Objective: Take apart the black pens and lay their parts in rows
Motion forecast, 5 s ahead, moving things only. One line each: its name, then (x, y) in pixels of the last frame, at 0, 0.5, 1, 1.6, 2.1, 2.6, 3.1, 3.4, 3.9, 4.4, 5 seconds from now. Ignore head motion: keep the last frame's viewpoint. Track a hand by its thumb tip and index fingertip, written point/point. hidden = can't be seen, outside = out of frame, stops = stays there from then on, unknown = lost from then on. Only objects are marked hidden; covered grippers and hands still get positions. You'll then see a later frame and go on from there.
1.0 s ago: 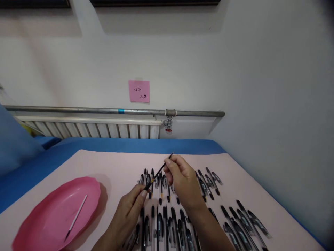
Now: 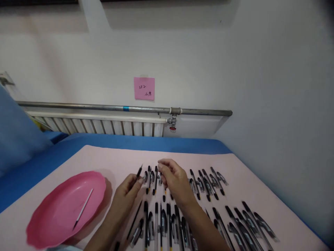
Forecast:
clear pen barrel with black grip: (134, 185) (135, 182) (135, 183) (139, 183) (149, 186) (150, 188) (148, 189) stops
small metal pen tip: hidden hidden hidden (150, 174) (163, 164) (161, 169) (160, 169) (160, 170) (159, 170) hidden hidden
left hand: (142, 179)/(141, 185) (142, 175)/(144, 176) (142, 177)/(142, 181) (150, 171)/(146, 175) (153, 172)/(158, 181) (155, 173)/(159, 185) (153, 177)/(159, 186) (152, 177)/(158, 186) (152, 176)/(157, 186) stops
right hand: (160, 164)/(157, 163) (161, 167)/(159, 167) (160, 168)/(157, 169) (152, 174)/(148, 169) (165, 162)/(164, 163) (162, 166)/(160, 169) (162, 168)/(159, 168) (161, 169)/(159, 170) (159, 169)/(159, 172) (156, 167)/(155, 169) (157, 168)/(156, 168)

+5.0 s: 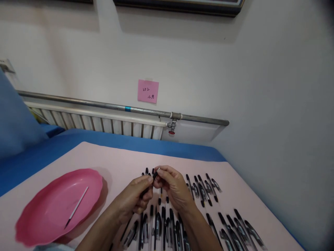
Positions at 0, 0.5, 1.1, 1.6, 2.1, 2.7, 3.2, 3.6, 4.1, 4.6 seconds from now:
clear pen barrel with black grip: (146, 189) (147, 190) (147, 189) (146, 188) (132, 181) (133, 183) (140, 181) (146, 183) (151, 187) (148, 187)
clear pen cap with black clip: (143, 179) (143, 179) (143, 179) (143, 179) (143, 179) (142, 177) (149, 178) (166, 167) (166, 167) (159, 172)
left hand: (152, 175)/(155, 185) (154, 175)/(156, 186) (155, 183)/(157, 185) (155, 181)/(156, 184) (141, 173)/(139, 180) (140, 179)/(139, 182) (149, 176)/(146, 180) (157, 175)/(154, 183) (160, 180)/(158, 188) (159, 180)/(158, 188)
right hand: (158, 170)/(156, 170) (158, 168)/(157, 174) (160, 168)/(154, 167) (159, 168)/(154, 169) (164, 165)/(161, 164) (163, 169)/(161, 168) (161, 168)/(157, 166) (168, 164)/(166, 163) (169, 163)/(166, 161) (162, 166)/(159, 166)

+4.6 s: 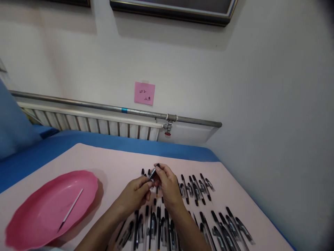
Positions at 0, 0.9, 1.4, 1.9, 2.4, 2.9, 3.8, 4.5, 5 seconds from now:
clear pen barrel with black grip: (143, 188) (69, 190) (64, 208) (61, 205) stops
clear pen cap with black clip: (154, 172) (86, 174) (84, 181) (82, 187) stops
clear pen barrel with black grip: (144, 183) (144, 183) (144, 183) (147, 182) (138, 177) (137, 177) (138, 188) (139, 194) (138, 195)
black ink refill: hidden hidden hidden hidden (144, 182) (143, 181) (147, 181) (166, 167) (164, 168)
left hand: (154, 180)/(153, 187) (82, 182)/(80, 190) (100, 183)/(99, 185) (142, 183)/(139, 180) (133, 181)/(133, 178) (142, 179)/(139, 182) (141, 192)/(139, 198) (143, 189)/(147, 192) (143, 192)/(146, 197)
right hand: (157, 167)/(154, 166) (158, 167)/(157, 165) (159, 169)/(158, 167) (164, 167)/(162, 165) (159, 170)/(156, 169) (158, 172)/(155, 172) (150, 174)/(147, 176) (172, 160)/(169, 164) (169, 160)/(166, 165)

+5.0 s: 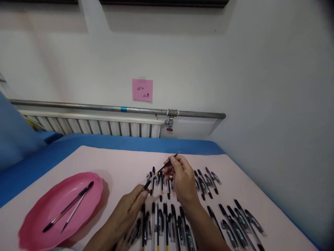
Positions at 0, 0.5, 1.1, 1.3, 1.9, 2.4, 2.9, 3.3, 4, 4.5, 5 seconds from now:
clear pen barrel with black grip: (141, 195) (141, 196) (134, 188) (128, 184) (143, 175) (138, 175) (126, 188) (128, 190) (142, 196) (140, 195) (139, 194)
black ink refill: (166, 165) (160, 169) hidden hidden hidden hidden hidden hidden hidden hidden hidden
small metal pen tip: hidden hidden hidden hidden hidden hidden (139, 180) (149, 172) (152, 173) (150, 175) (148, 175)
left hand: (147, 190)/(151, 195) (147, 191)/(147, 201) (140, 184)/(142, 192) (136, 180)/(136, 183) (151, 172)/(148, 173) (146, 170)/(144, 172) (140, 175)/(134, 183) (133, 179)/(138, 182) (145, 188)/(147, 198) (143, 187)/(146, 194) (141, 186)/(145, 191)
right hand: (171, 156)/(169, 162) (162, 161)/(162, 169) (157, 164)/(155, 168) (159, 166)/(157, 168) (165, 163)/(163, 164) (163, 165)/(160, 166) (141, 184)/(137, 182) (152, 169)/(149, 172) (154, 169)/(152, 173) (151, 171)/(150, 175) (149, 172)/(146, 176)

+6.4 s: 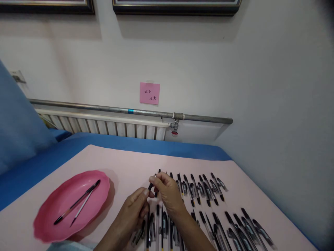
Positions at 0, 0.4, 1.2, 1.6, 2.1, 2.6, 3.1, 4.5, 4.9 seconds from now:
clear pen barrel with black grip: (145, 196) (145, 196) (143, 195) (143, 195) (138, 193) (137, 192) (132, 189) (141, 195) (141, 195)
clear pen cap with black clip: (155, 180) (155, 180) (155, 180) (155, 180) (155, 180) (154, 180) (146, 183) (152, 178) (150, 179)
left hand: (147, 187)/(151, 194) (148, 187)/(151, 194) (146, 188)/(151, 193) (146, 188)/(150, 194) (143, 187)/(146, 194) (144, 189)/(145, 195) (140, 185)/(140, 191) (148, 192)/(146, 201) (146, 191)/(151, 196)
right hand: (151, 176)/(151, 181) (152, 175)/(149, 179) (152, 176)/(149, 175) (153, 176)/(150, 178) (163, 170)/(158, 170) (154, 183)/(153, 183) (146, 189)/(143, 188) (151, 177)/(151, 179) (148, 178)/(150, 183)

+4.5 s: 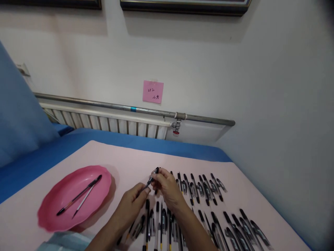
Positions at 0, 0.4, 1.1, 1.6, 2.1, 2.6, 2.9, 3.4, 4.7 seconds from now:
clear pen barrel with black grip: (143, 191) (142, 191) (141, 191) (86, 185) (80, 197) (81, 202) stops
clear pen cap with black clip: (153, 176) (152, 176) (150, 178) (100, 170) (95, 182) (96, 185) stops
clear pen barrel with black grip: (158, 181) (158, 181) (158, 181) (158, 181) (158, 181) (158, 181) (158, 180) (153, 169) (153, 173)
left hand: (149, 188)/(148, 197) (147, 187)/(152, 192) (146, 188)/(150, 194) (97, 179)/(98, 184) (84, 190)/(84, 194) (142, 184)/(141, 185) (160, 179)/(155, 177) (156, 172)/(152, 169) (157, 179)/(153, 177)
right hand: (153, 174)/(152, 176) (150, 175)/(151, 180) (148, 175)/(150, 182) (149, 177)/(147, 176) (157, 173)/(157, 172) (180, 167)/(178, 166) (182, 166)/(180, 165) (182, 166)/(180, 165) (180, 167)/(177, 167)

